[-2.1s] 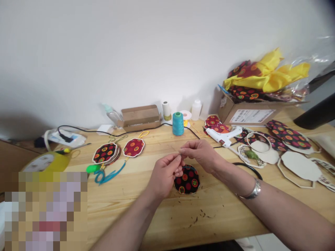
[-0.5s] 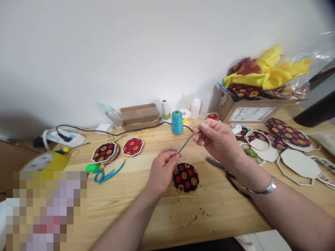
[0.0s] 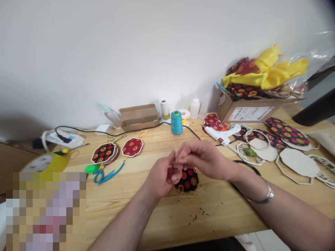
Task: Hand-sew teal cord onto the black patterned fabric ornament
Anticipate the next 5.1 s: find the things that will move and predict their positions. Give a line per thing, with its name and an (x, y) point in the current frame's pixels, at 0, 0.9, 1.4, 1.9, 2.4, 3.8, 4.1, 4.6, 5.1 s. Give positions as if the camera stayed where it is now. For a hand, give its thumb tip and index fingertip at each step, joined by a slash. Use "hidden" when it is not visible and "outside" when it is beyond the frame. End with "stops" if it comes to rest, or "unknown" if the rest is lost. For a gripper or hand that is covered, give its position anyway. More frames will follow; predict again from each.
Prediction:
teal cord: (176, 161) (176, 160) (169, 162) (168, 165) (166, 167) (166, 174) (167, 177) (168, 175) (168, 174)
left hand: (181, 157)/(183, 165) (177, 151)/(180, 154) (173, 150)/(175, 153) (173, 151)/(176, 156) (171, 151)/(173, 155) (168, 150)/(170, 152) (170, 150)/(171, 153) (172, 151)/(174, 155) (173, 152)/(176, 155)
right hand: (182, 158)/(183, 164) (189, 201)/(187, 206) (185, 149)/(182, 152) (180, 116)/(171, 131) (199, 73)/(174, 91) (253, 157)/(243, 150) (237, 177)/(227, 168) (194, 162)/(192, 167) (175, 169)/(177, 175)

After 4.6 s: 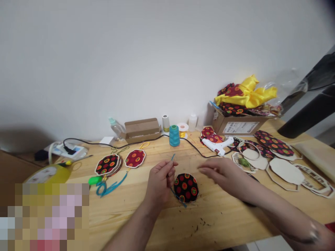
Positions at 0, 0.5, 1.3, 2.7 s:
left hand: (174, 161)/(176, 165) (175, 162)/(178, 165) (179, 165)/(182, 173) (185, 164)/(187, 164)
right hand: (195, 171)/(192, 176) (178, 178)/(180, 183) (178, 166)/(174, 174) (183, 160)/(185, 165)

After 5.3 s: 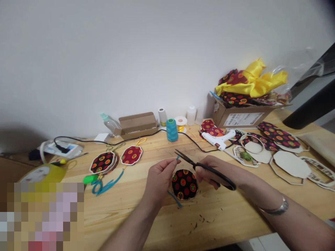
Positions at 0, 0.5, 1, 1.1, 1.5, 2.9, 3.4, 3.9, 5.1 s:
black scissors: (204, 169) (204, 170) (204, 168) (204, 171) (234, 186) (213, 173) stops
left hand: (179, 160)/(179, 160) (179, 161)/(181, 161) (175, 159)/(176, 159) (172, 157)/(174, 158) (169, 156)/(171, 156) (171, 155)/(173, 157) (171, 157)/(173, 157) unknown
right hand: (193, 169)/(202, 183) (194, 170)/(202, 182) (193, 172)/(205, 180) (193, 179)/(207, 184) (236, 191)/(239, 191) unknown

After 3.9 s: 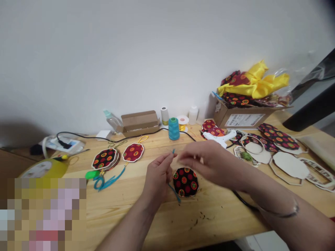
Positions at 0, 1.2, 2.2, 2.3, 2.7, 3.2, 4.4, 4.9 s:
teal cord: hidden (168, 180) (170, 182) (169, 182) (168, 179) (172, 171) (173, 156) (172, 155)
black scissors: (239, 195) (239, 195) (240, 171) (242, 169) (247, 169) stops
right hand: (186, 164)/(182, 170) (194, 158)/(189, 157) (242, 178)/(241, 180) (243, 173)/(243, 178) (187, 156)/(186, 157) (181, 164)/(179, 164) (179, 161)/(177, 166) (179, 165)/(175, 168)

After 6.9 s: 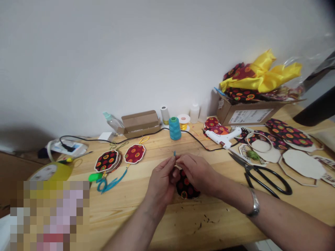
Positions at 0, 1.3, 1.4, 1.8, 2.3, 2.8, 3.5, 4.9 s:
teal cord: (174, 157) (174, 156) (174, 156) (175, 157) (175, 157) (175, 157) (175, 156) (186, 155)
right hand: (181, 166)/(177, 168) (181, 161)/(175, 162) (181, 161)/(175, 162) (181, 161)/(176, 160) (180, 160)/(180, 159) (179, 162)/(180, 158) (180, 157)/(180, 157) (196, 131)/(200, 136)

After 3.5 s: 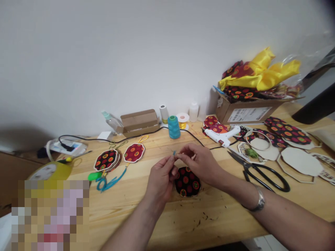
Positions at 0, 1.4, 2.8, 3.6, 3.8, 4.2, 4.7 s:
teal cord: (174, 155) (185, 153) hidden (175, 156) (176, 156) (173, 198) (173, 200)
left hand: (176, 156)/(179, 159) (177, 157)/(180, 163) (181, 164)/(187, 167) (178, 157)/(180, 160) (178, 158)/(181, 162) (182, 162)/(185, 169) (184, 162)/(189, 167)
right hand: (179, 156)/(179, 156) (195, 129)/(198, 134) (179, 174)/(175, 181) (175, 220)/(170, 222) (177, 223)/(172, 226) (189, 171)/(177, 148) (193, 145)/(193, 151)

